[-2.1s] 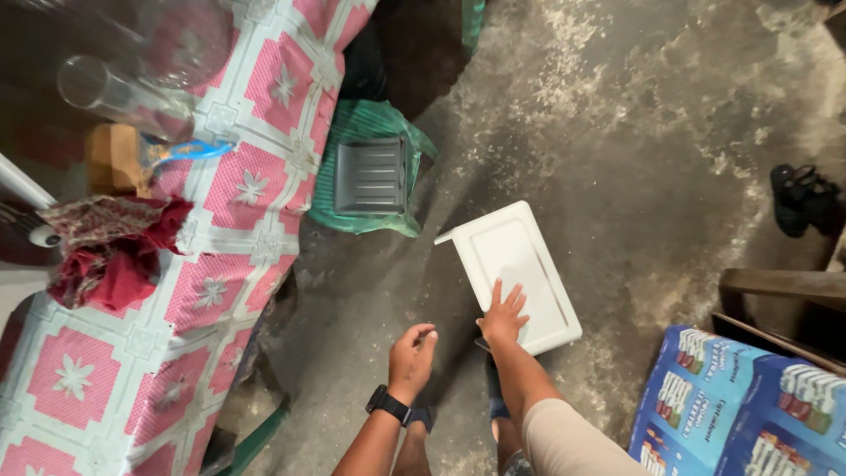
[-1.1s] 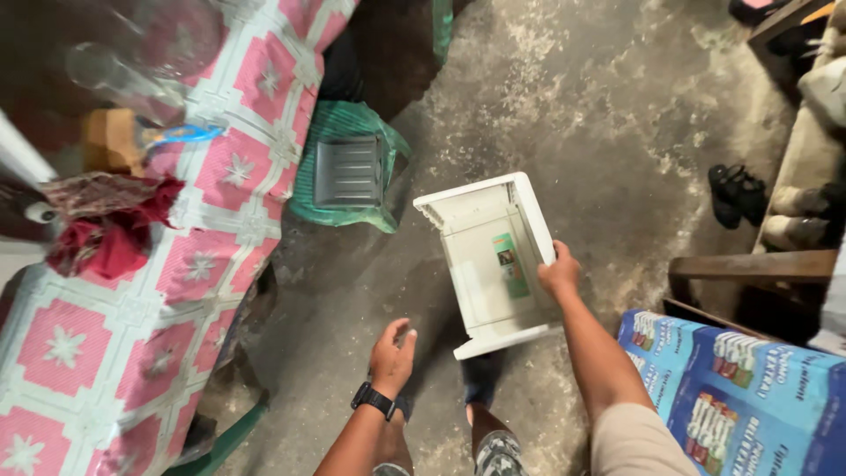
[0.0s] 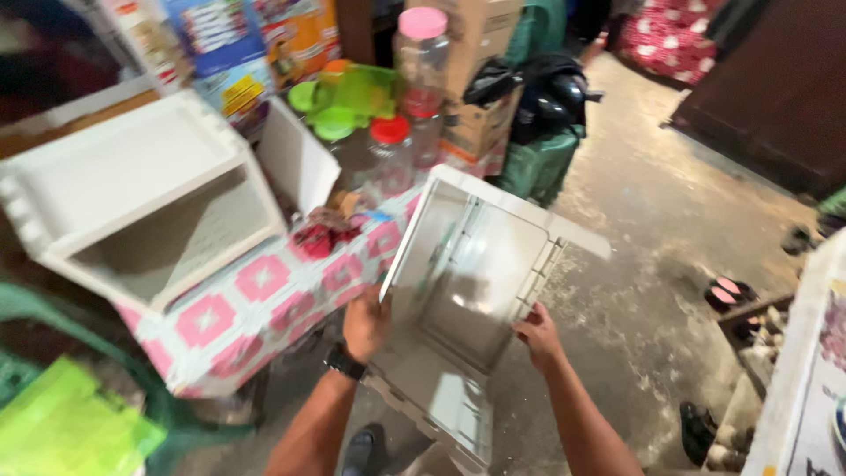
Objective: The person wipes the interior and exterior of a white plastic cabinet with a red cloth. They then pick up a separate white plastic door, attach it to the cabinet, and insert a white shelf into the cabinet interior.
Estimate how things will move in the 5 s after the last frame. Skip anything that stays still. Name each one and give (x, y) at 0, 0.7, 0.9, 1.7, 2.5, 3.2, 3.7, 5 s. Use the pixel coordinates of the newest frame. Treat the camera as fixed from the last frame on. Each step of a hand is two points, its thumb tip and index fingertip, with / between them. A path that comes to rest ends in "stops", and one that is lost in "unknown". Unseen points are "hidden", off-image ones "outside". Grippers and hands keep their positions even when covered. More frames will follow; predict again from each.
white plastic cabinet top section with Tabitha label: (469, 304) (353, 290) (332, 284) (318, 264) (320, 262) (320, 260) (322, 246) (325, 237)
red patterned cloth: (324, 233) (324, 233) (324, 233) hidden hidden hidden hidden (446, 187)
left hand: (390, 295)/(388, 289) (299, 267)/(304, 265) (278, 254)/(283, 254) (255, 237)/(244, 221) (217, 253)/(221, 265) (216, 257)/(220, 258) (216, 242)/(215, 244) (231, 231)/(229, 235)
right hand: (517, 320)/(526, 300) (434, 316)/(436, 309) (436, 310)/(440, 303) (377, 207)/(382, 177) (366, 200)/(354, 183) (362, 193)/(354, 178) (361, 183)/(350, 169) (436, 161)/(428, 155)

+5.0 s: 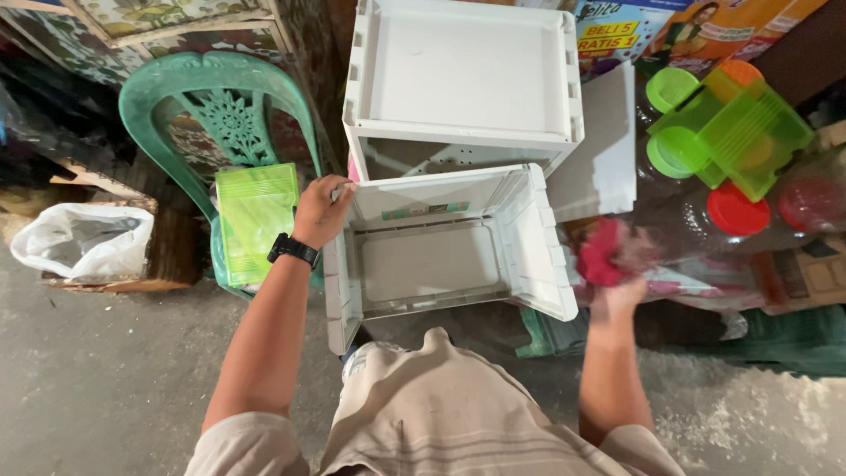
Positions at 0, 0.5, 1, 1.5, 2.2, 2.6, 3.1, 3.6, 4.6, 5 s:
red patterned cloth: (612, 253) (541, 314) (422, 313) (448, 311) (438, 210) (363, 241) (374, 236) (409, 244) (518, 231) (511, 238)
left hand: (353, 187)/(349, 185) (351, 193)/(347, 189) (348, 196)/(346, 188) (365, 193)/(364, 194) stops
right hand: (636, 248)/(631, 231) (592, 288)/(549, 271) (437, 311)/(425, 298) (461, 310)/(463, 297) (432, 206)/(454, 203) (369, 241)/(362, 233) (375, 229)/(367, 224) (401, 258)/(399, 252) (512, 250)/(518, 235) (517, 256)/(526, 239)

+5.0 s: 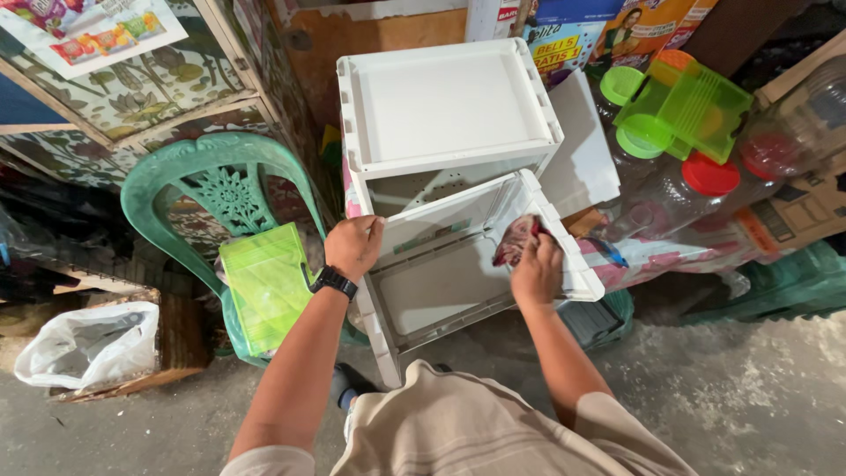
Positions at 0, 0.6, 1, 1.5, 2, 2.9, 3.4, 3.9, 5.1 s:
red patterned cloth: (518, 239) (447, 268) (442, 234) (446, 231) (370, 274) (475, 216) (389, 259) (422, 289) (401, 289)
right hand: (528, 254)/(532, 237) (448, 294)/(450, 268) (439, 229)/(441, 227) (441, 232)/(443, 226) (362, 280)/(359, 280) (478, 232)/(479, 211) (408, 268)/(394, 251) (439, 292)/(429, 292) (414, 302)/(410, 297)

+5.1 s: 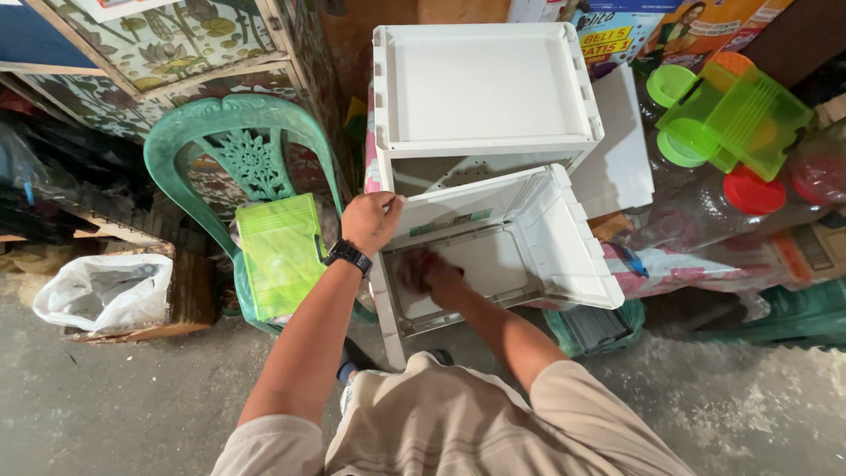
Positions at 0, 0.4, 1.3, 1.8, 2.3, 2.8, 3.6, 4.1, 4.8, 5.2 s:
red patterned cloth: (416, 271) (499, 242) (506, 247) (402, 288) (432, 229) (464, 211) (437, 204) (363, 197) (451, 225) (514, 177)
left hand: (402, 198)/(398, 204) (403, 198)/(399, 204) (405, 201)/(402, 208) (404, 201)/(402, 206) (404, 201)/(398, 211) (401, 202)/(398, 207) (381, 186)/(390, 192) (330, 184)/(357, 173) (415, 207)/(399, 206) (420, 202)/(402, 209)
right hand: (428, 285)/(424, 279) (494, 257)/(488, 247) (500, 252)/(498, 237) (400, 296)/(397, 292) (443, 226)/(444, 215) (458, 210)/(462, 209) (440, 214)/(442, 195) (376, 226)/(366, 216) (461, 229)/(462, 218) (523, 182)/(524, 166)

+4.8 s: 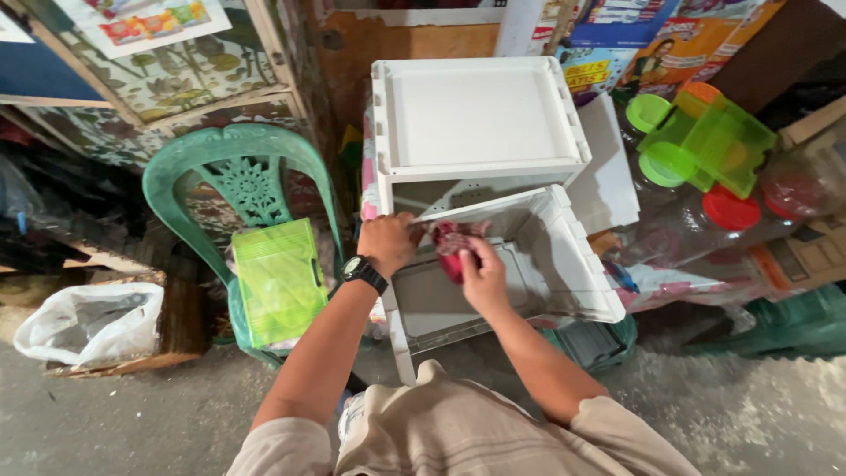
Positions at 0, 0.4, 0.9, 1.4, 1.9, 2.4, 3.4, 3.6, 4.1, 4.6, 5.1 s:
white plastic cabinet top section with Tabitha label: (489, 275) (492, 278) (485, 281) (497, 286) (495, 282) (491, 291) (473, 300) (473, 280) (491, 254) (490, 194) (411, 254)
red patterned cloth: (456, 246) (514, 200) (567, 198) (622, 254) hidden hidden hidden hidden (564, 272) stops
left hand: (420, 230)/(405, 229) (425, 225)/(407, 232) (425, 226)/(409, 232) (421, 234)/(408, 232) (405, 232)/(402, 232) (398, 246)/(395, 246) (331, 285)/(334, 278) (320, 285)/(329, 282) (320, 287)/(329, 283) (298, 302)/(286, 274) (117, 384)/(126, 287)
right hand: (465, 250)/(466, 240) (522, 205)/(522, 189) (583, 200)/(575, 187) (637, 247)/(637, 236) (587, 291)/(579, 291) (475, 338)/(468, 341) (494, 339)/(506, 322) (518, 358)/(544, 331) (478, 371)/(455, 348) (500, 366)/(490, 331) (560, 369)/(579, 329)

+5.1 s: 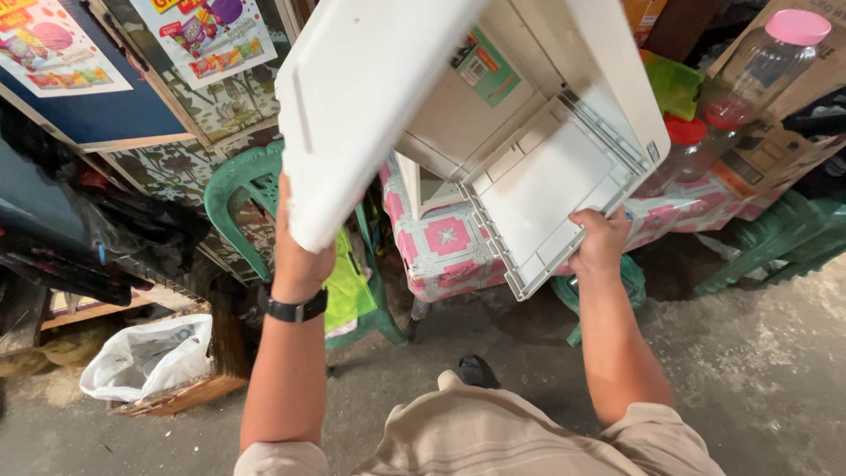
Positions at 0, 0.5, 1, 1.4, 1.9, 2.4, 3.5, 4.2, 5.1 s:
white plastic cabinet top section with Tabitha label: (469, 112) (457, 130) (472, 126) (470, 107) (516, 44) (502, 1) (489, 19) stops
left hand: (312, 188)/(301, 144) (313, 225)/(292, 196) (301, 236)/(314, 213) (323, 247)/(332, 197) (396, 196)/(378, 152) (425, 142)/(410, 119) (414, 115)/(403, 96) stops
right hand: (579, 214)/(586, 184) (570, 220)/(584, 193) (586, 202)/(603, 169) (614, 147)/(636, 109) (647, 72)/(666, 40) (611, 19)/outside (579, 21)/outside stops

